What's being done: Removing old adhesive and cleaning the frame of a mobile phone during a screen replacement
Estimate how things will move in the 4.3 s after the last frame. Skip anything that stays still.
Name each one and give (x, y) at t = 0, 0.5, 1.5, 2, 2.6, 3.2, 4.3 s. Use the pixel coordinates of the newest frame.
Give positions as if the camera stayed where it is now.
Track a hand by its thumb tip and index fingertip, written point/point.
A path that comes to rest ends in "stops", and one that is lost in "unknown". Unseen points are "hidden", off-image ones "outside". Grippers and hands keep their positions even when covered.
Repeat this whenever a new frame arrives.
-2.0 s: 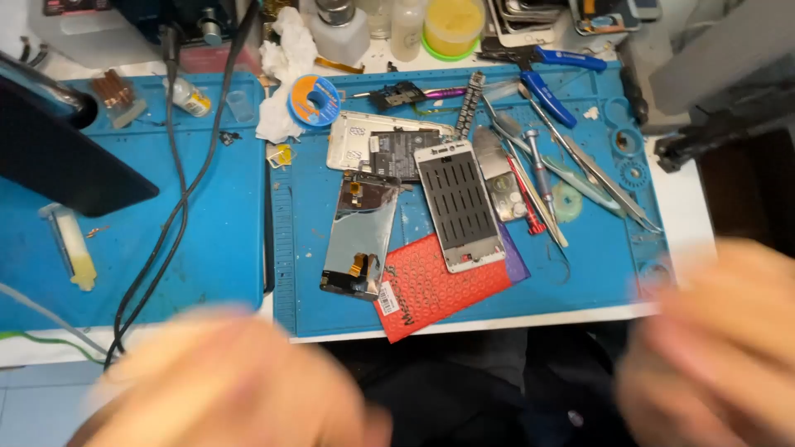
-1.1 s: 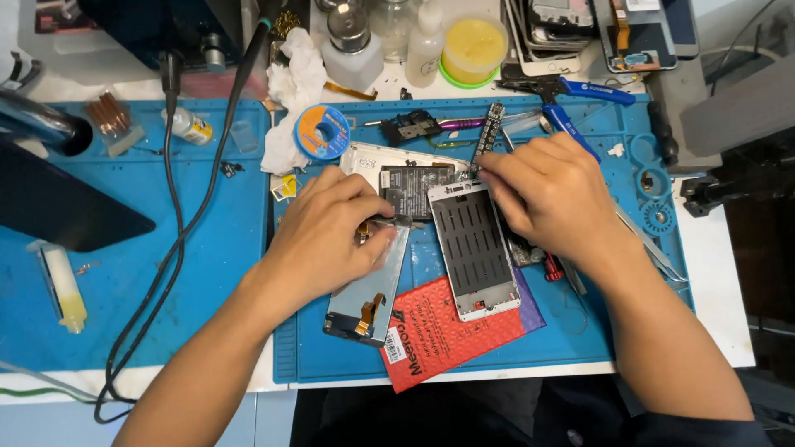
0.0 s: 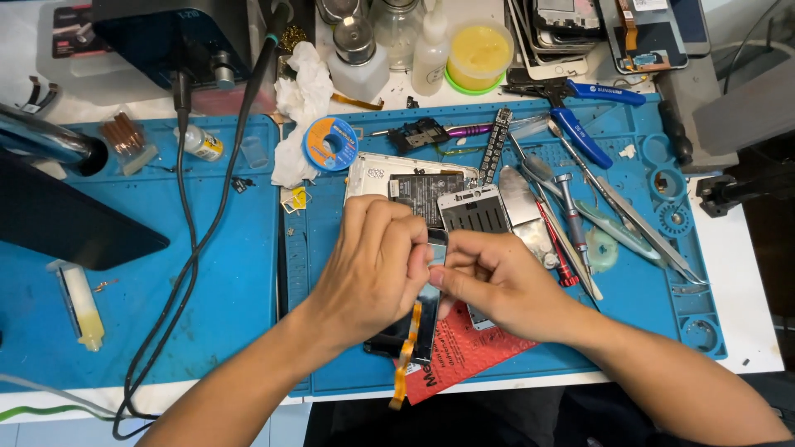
phone LCD screen with mirrored back and orange flex cable: (407, 298) (424, 273) (434, 263) (436, 277) (437, 291) (441, 270) (440, 278)
left hand: (415, 245)/(421, 245) (367, 204)/(360, 242) (389, 216)/(400, 212) (405, 221)/(410, 225) (403, 238)/(405, 247) (365, 201)/(383, 215) (392, 228)/(392, 224)
right hand: (440, 274)/(426, 274) (454, 253)/(439, 254) (460, 232)/(459, 249) (462, 245)/(451, 254) (467, 255)/(456, 260) (476, 241)/(468, 252) (464, 253)/(478, 271)

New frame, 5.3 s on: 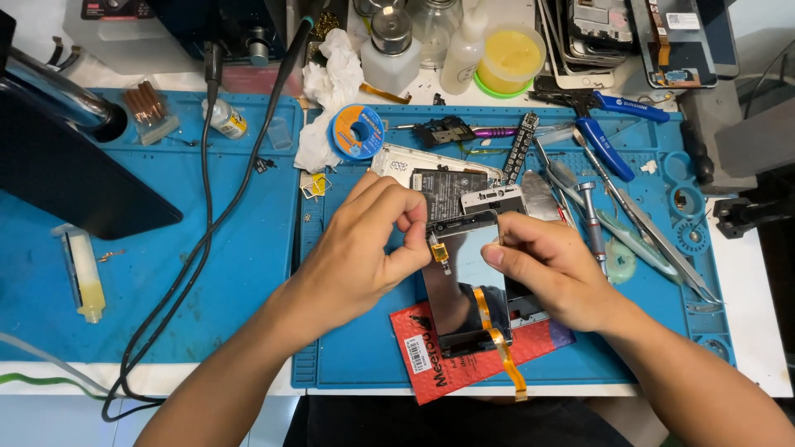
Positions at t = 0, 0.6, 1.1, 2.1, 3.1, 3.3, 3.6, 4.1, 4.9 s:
phone LCD screen with mirrored back and orange flex cable: (465, 284) (468, 282) (469, 268) (469, 260) (420, 190) (407, 210) (402, 217) (397, 213) (395, 228)
left hand: (421, 227)/(415, 231) (360, 166)/(356, 199) (426, 218)/(423, 207) (438, 240)/(441, 230) (424, 218)/(417, 184) (447, 249)/(451, 210) (451, 245)/(461, 190) (448, 245)/(454, 198) (443, 257)/(453, 253)
right hand: (489, 252)/(511, 269) (494, 247)/(528, 264) (498, 241)/(510, 261) (505, 226)/(482, 215) (479, 267)/(462, 215) (484, 269)/(456, 216) (485, 264)/(459, 212) (487, 257)/(465, 205) (506, 239)/(507, 203)

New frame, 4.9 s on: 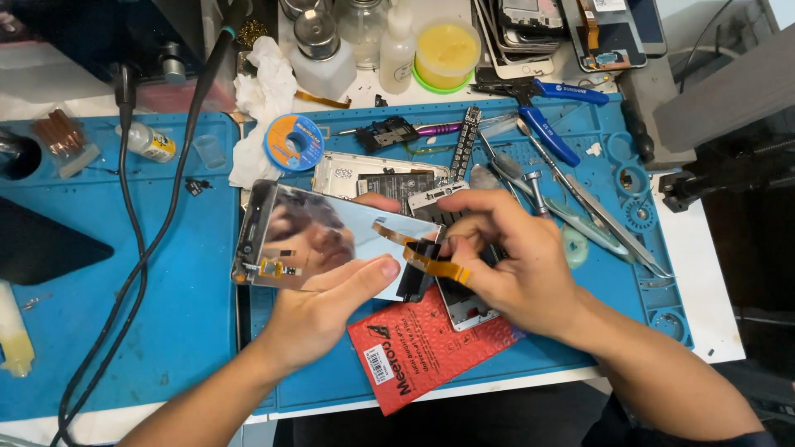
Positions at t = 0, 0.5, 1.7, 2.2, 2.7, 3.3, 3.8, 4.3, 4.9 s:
phone LCD screen with mirrored back and orange flex cable: (338, 242) (332, 227) (333, 228) (335, 236) (341, 229) (335, 231) (340, 234) (337, 231) (331, 230)
left hand: (391, 266)/(406, 259) (375, 257)/(401, 240) (378, 261)/(389, 250) (388, 271)/(394, 259) (383, 254)/(397, 202) (385, 249)/(387, 200) (384, 255)/(390, 203) (383, 252)/(388, 201) (383, 251)/(386, 199)
right hand: (450, 243)/(447, 206) (484, 213)/(481, 207) (438, 253)/(427, 203) (435, 256)/(430, 227) (449, 240)/(430, 228) (435, 243)/(431, 233) (462, 231)/(462, 233) (473, 208)/(461, 214) (436, 251)/(436, 204)

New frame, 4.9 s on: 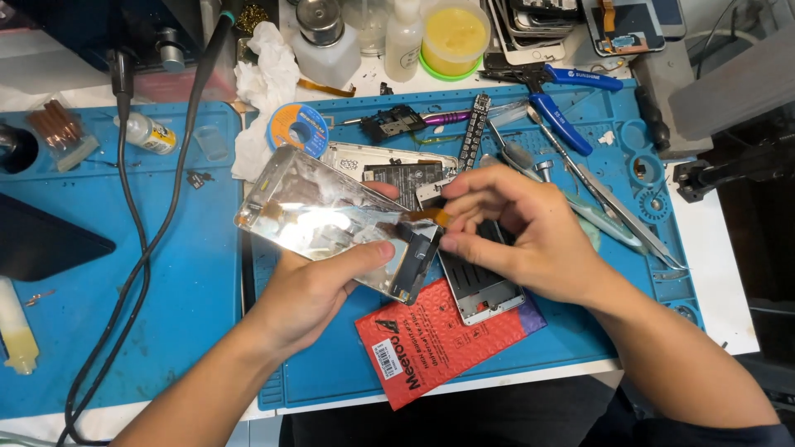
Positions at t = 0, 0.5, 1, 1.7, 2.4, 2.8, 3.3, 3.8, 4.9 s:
phone LCD screen with mirrored back and orange flex cable: (338, 225) (351, 236) (348, 234) (352, 234) (353, 236) (353, 237) (349, 234) (345, 233) (339, 225)
left hand: (392, 246)/(393, 192) (407, 264)/(415, 214) (402, 259)/(403, 208) (405, 257)/(409, 210) (409, 262)/(414, 215) (407, 265)/(413, 213) (400, 260)/(404, 209) (400, 255)/(398, 205) (390, 252)/(397, 196)
right hand: (447, 246)/(446, 197) (451, 265)/(439, 226) (459, 252)/(450, 220) (457, 254)/(461, 240) (457, 266)/(466, 244) (477, 260)/(493, 245) (460, 249)/(453, 214) (451, 239)/(453, 228) (518, 136)/(527, 107)

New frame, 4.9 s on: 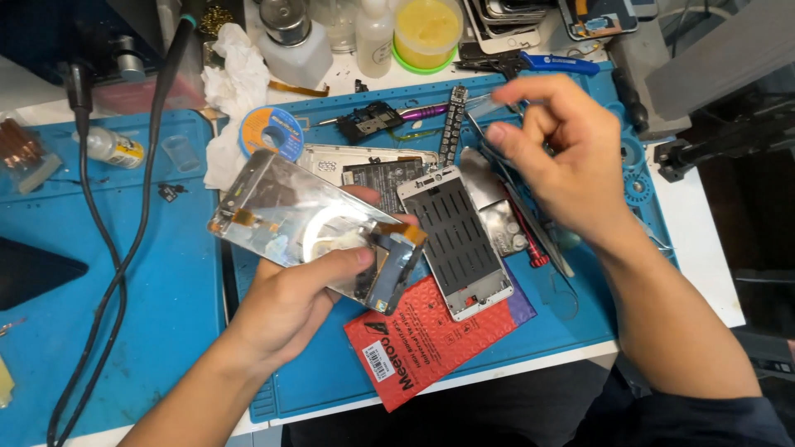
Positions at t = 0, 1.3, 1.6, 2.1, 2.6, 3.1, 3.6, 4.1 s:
phone LCD screen with mirrored back and orange flex cable: (317, 231) (302, 205) (306, 211) (287, 207) (292, 205) (290, 202) (289, 202) (283, 201)
straight metal tweezers: (502, 159) (532, 106) (563, 70) (483, 188) (472, 186) (462, 193) stops
left hand: (371, 255)/(375, 196) (362, 238)/(381, 239) (365, 234)/(375, 202) (347, 216)/(371, 185) (352, 222)/(384, 205) (354, 220)/(382, 202) (355, 219)/(381, 198) (352, 218)/(375, 196)
right hand: (493, 128)/(500, 97) (534, 83)/(538, 88) (570, 64)/(601, 47) (490, 205)/(501, 187) (482, 199)/(490, 182) (471, 199)/(454, 184) (469, 196)/(452, 188) (463, 196)/(452, 190)

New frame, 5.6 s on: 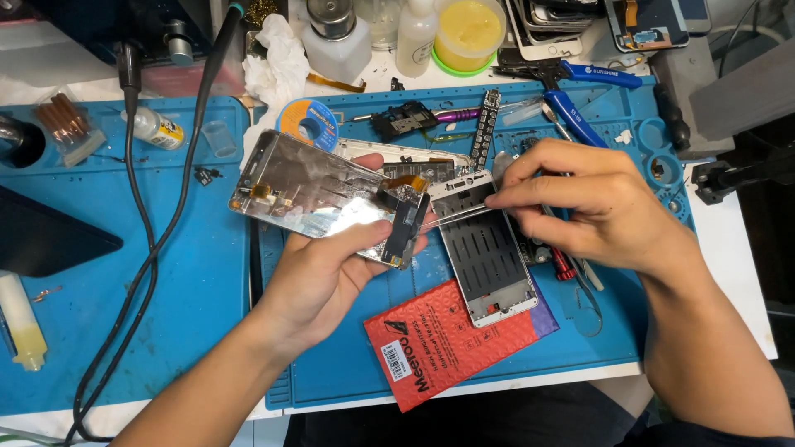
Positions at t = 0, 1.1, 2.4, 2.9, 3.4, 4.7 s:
phone LCD screen with mirrored back and orange flex cable: (329, 199) (325, 195) (354, 207) (345, 201) (329, 192) (330, 192)
straight metal tweezers: (501, 204) (490, 216) (495, 244) (487, 250) (484, 237) (483, 246)
left hand: (393, 227)/(416, 202) (389, 220)/(408, 192) (409, 243)/(402, 184) (400, 231)/(395, 168) (388, 218)/(402, 188) (387, 222)/(376, 151)
right hand: (513, 211)/(492, 201) (501, 227)/(455, 203) (468, 254)/(437, 253) (469, 257)/(435, 239) (465, 237)/(438, 224) (452, 255)/(442, 241)

